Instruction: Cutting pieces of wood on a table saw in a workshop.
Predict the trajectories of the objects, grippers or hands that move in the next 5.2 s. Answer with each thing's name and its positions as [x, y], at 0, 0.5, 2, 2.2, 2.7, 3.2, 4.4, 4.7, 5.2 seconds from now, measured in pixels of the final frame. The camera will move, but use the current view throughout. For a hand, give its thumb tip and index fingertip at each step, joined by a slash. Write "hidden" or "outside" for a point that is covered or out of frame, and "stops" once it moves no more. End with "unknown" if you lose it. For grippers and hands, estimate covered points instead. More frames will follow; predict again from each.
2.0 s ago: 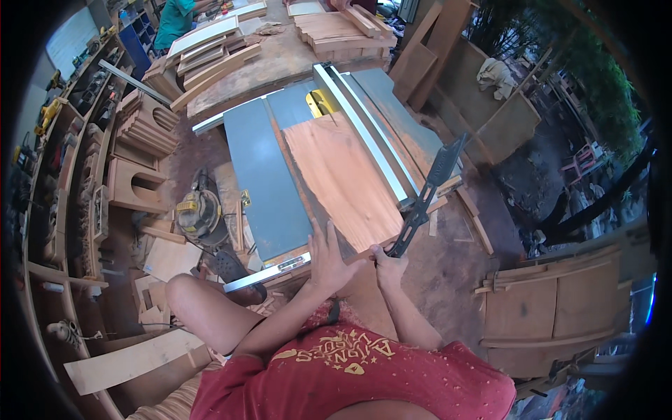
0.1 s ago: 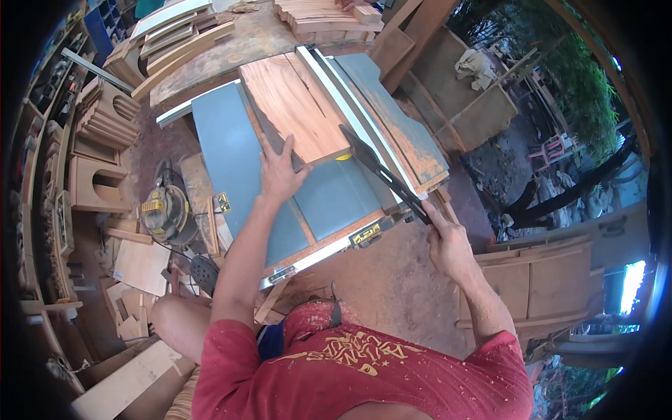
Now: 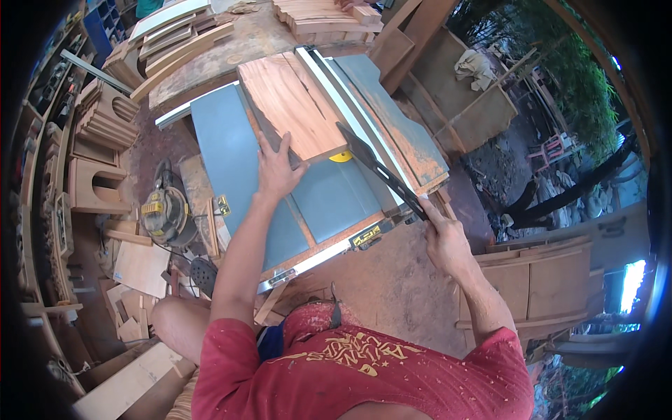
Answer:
black plastic push stick: [383, 173] [370, 151] [436, 288] [431, 283] [422, 262] [420, 237] [420, 240] [406, 215] [390, 185]
thick reddish wooden board: [292, 107] [282, 95] [367, 237] [365, 231] [353, 209] [342, 186] [323, 146] [317, 135] [303, 118]
narrow wooden strip: hidden [305, 84] [282, 59] [282, 59] [282, 59] hidden hidden hidden hidden
left hand: [306, 162]/[285, 130] [295, 143]/[277, 113] [356, 263]/[324, 234] [347, 246]/[321, 216] [333, 224]/[309, 193] [344, 238]/[311, 203] [334, 210]/[293, 168] [328, 199]/[288, 157] [317, 180]/[300, 147]
right hand: [432, 224]/[424, 197] [418, 196]/[409, 170] [406, 298]/[411, 296] [407, 290]/[411, 289] [396, 269]/[398, 270] [382, 250]/[386, 249] [451, 296]/[452, 268] [449, 271]/[442, 241] [439, 241]/[429, 210]

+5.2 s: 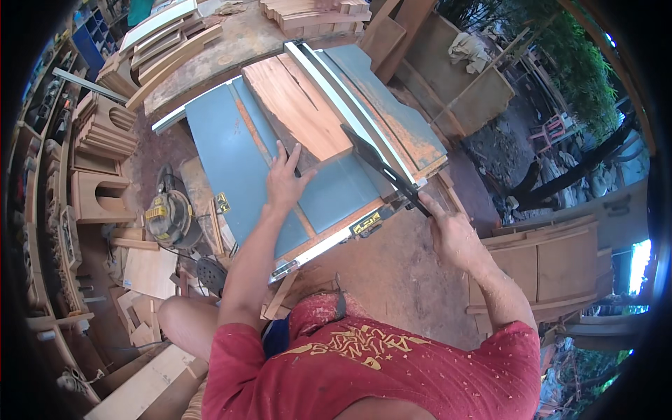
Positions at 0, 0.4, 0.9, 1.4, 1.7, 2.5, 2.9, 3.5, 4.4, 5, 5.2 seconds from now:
black plastic push stick: [386, 171] [377, 157] [360, 132] [296, 29] [382, 133] [433, 260] [427, 241] [411, 218] [451, 208] [409, 208] [402, 193]
thick reddish wooden board: [296, 110] [290, 101] [272, 89] [283, 102] [308, 195] [373, 214] [362, 198] [340, 169] [322, 137] [319, 124] [312, 119]
narrow wooden strip: hidden hidden [294, 78] [271, 50] [271, 50] [271, 50] [271, 50] [271, 50] hidden hidden hidden
left hand: [315, 171]/[296, 140] [303, 157]/[292, 132] [293, 133]/[283, 112] [297, 157]/[286, 136] [323, 241]/[292, 227] [359, 224]/[333, 197] [348, 208]/[322, 181] [328, 176]/[304, 157] [343, 205]/[315, 173] [334, 184]/[304, 152] [329, 177]/[299, 145]
right hand: [439, 224]/[428, 194] [428, 201]/[416, 175] [410, 169]/[398, 145] [336, 50]/[331, 47] [403, 215]/[411, 198] [410, 276]/[414, 276] [400, 263]/[403, 264] [380, 231]/[384, 236] [422, 249]/[435, 231] [453, 263]/[448, 236] [446, 247]/[440, 219]

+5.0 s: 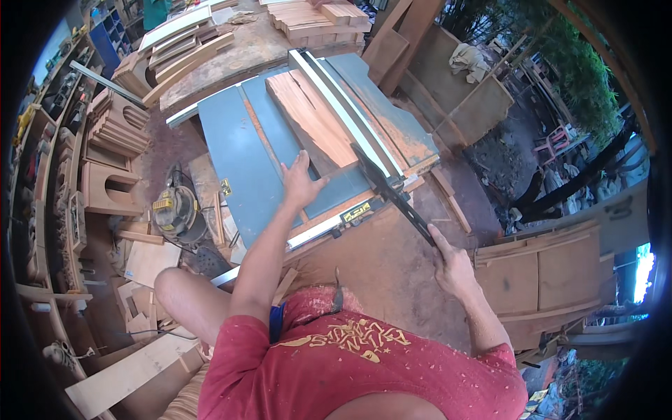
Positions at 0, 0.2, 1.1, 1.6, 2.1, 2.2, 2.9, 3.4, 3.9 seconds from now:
black plastic push stick: [395, 197] [388, 183] [366, 146] [348, 124] [300, 15] [330, 29] [450, 253] [432, 234] [424, 207]
thick reddish wooden board: [313, 121] [306, 116] [292, 95] [276, 86] [293, 120] [293, 149] [372, 206] [360, 191] [344, 166]
narrow wooden strip: hidden hidden hidden [290, 75] [280, 57] [280, 57] [280, 57] hidden hidden
left hand: [327, 179]/[301, 148] [323, 172]/[296, 142] [304, 146]/[297, 126] [293, 124]/[286, 114] [303, 175]/[295, 162] [315, 207]/[300, 191] [363, 214]/[340, 192] [351, 196]/[328, 176] [333, 171]/[316, 155]
right hand: [438, 251]/[433, 224] [431, 235]/[424, 207] [411, 186]/[402, 160] [391, 157]/[383, 137] [337, 51]/[338, 38] [372, 93]/[374, 73] [416, 263]/[417, 266] [398, 254]/[401, 254] [382, 227]/[386, 231]

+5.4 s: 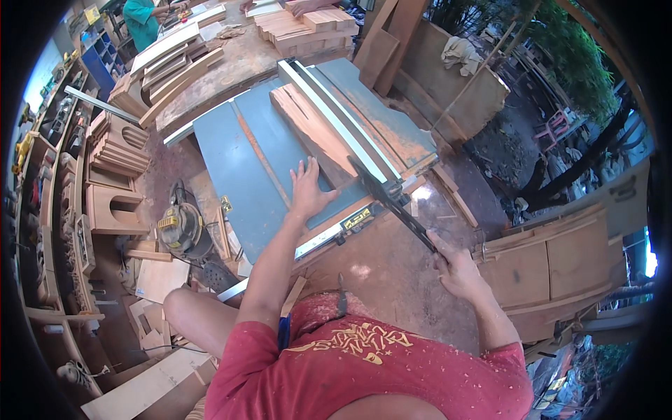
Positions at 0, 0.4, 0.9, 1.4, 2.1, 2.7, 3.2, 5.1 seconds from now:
black plastic push stick: [394, 206] [383, 188] [372, 169] [356, 152] [349, 137] [271, 62] [265, 75] [451, 242]
thick reddish wooden board: [316, 132] [304, 125] [296, 114] [285, 107] [275, 102] [262, 99] [262, 99] [369, 198]
narrow wooden strip: hidden hidden hidden hidden [285, 91] [237, 62] [233, 61] hidden
left hand: [338, 191]/[311, 156] [329, 184]/[304, 147] [315, 156]/[302, 133] [309, 151]/[307, 141] [254, 165]/[235, 158] [238, 198]/[219, 192] [241, 196]/[221, 188] [365, 195]/[341, 176]
right hand: [439, 258]/[431, 232] [429, 233]/[418, 207] [417, 206]/[406, 182] [405, 186]/[392, 162] [383, 156]/[372, 138] [295, 61]/[294, 61] [272, 61]/[272, 60] [417, 258]/[422, 262]

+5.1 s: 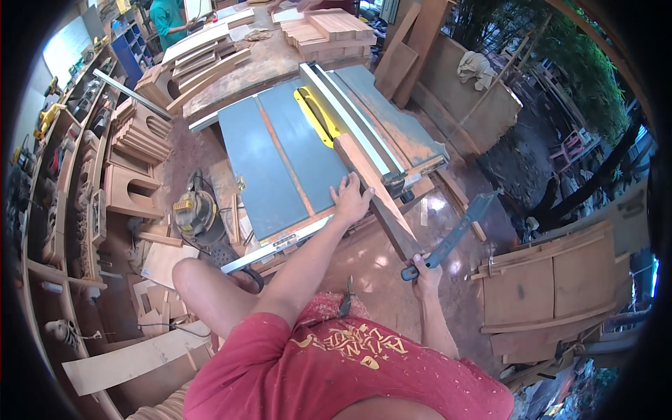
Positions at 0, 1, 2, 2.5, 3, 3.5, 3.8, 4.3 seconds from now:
black plastic push stick: [452, 238] [431, 191] [408, 219] [396, 197] [389, 181] [383, 166] [377, 154] [361, 142]
thick reddish wooden board: [376, 193] [359, 163] [344, 141] [335, 133] [329, 122] [325, 116] [325, 110] [308, 104]
left hand: [372, 189]/[351, 171] [357, 165]/[339, 153] [359, 165]/[338, 150] [357, 158]/[337, 146] [362, 185]/[344, 160] [369, 260]/[372, 257] [317, 245]/[325, 246] [296, 239]/[310, 236]
right hand: [417, 252]/[422, 257] [393, 216]/[398, 221] [446, 273]/[442, 246] [441, 246]/[433, 218] [430, 222]/[423, 197] [426, 203]/[417, 181] [412, 187]/[403, 166] [404, 170]/[395, 150]

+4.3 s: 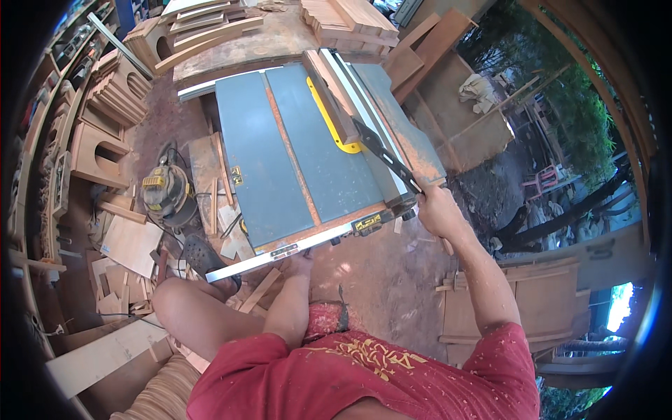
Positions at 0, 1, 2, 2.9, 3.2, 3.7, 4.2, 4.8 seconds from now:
black plastic push stick: [386, 155] [347, 80] [395, 93] [441, 248] [467, 200] [452, 240] [477, 231] [470, 151]
thick reddish wooden board: [330, 97] [309, 76] [252, 84] stops
narrow wooden strip: hidden [301, 51] [332, 41] [332, 41] hidden hidden hidden hidden
left hand: [280, 238]/[294, 235] [277, 240]/[294, 236] [279, 272]/[273, 271] [285, 392]/[277, 395] [326, 414]/[314, 414] [419, 336]/[412, 333] [400, 316]/[387, 311] [342, 350]/[335, 352]
right hand: [426, 196]/[419, 172] [379, 92]/[374, 91] [426, 158]/[426, 142] [445, 261]/[447, 260] [460, 240]/[463, 234] [464, 272]/[467, 271] [475, 264]/[477, 263] [475, 186]/[472, 170]

